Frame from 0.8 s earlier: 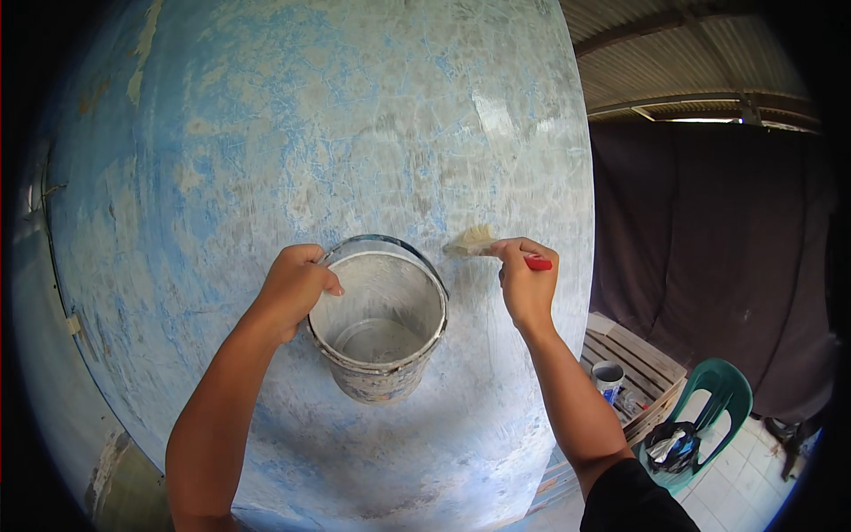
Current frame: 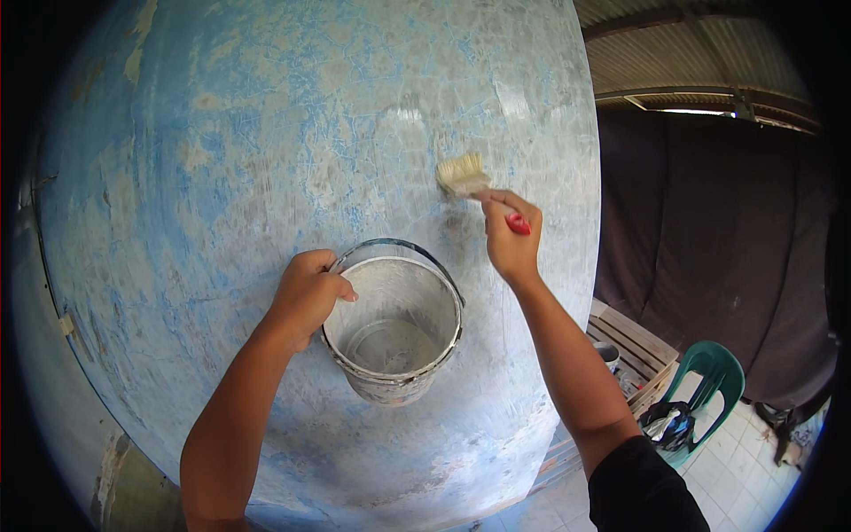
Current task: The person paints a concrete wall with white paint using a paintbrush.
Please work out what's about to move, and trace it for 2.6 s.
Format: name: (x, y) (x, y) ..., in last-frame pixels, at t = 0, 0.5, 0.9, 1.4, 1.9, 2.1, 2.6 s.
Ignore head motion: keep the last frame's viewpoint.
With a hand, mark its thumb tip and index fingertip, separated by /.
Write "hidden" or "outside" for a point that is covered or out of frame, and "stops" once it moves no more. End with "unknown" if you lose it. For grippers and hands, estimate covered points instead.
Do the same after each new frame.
paint-stained white bucket: (392, 327) (396, 341) (412, 363) (450, 440) (446, 453) (444, 458) (443, 466)
paintbrush with red-tipped handle: (481, 192) (474, 201) (515, 283) (551, 400) (487, 467) (475, 473) (484, 472)
left hand: (352, 294)/(332, 290) (352, 314)/(338, 307) (365, 340)/(350, 332) (407, 437)/(399, 433) (416, 465)/(416, 462) (413, 468)/(414, 468) (409, 477)/(409, 478)
right hand: (490, 205)/(480, 203) (483, 209)/(470, 210) (530, 280)/(517, 282) (584, 386)/(561, 392) (485, 471)/(480, 468) (472, 479)/(469, 474) (483, 472)/(476, 471)

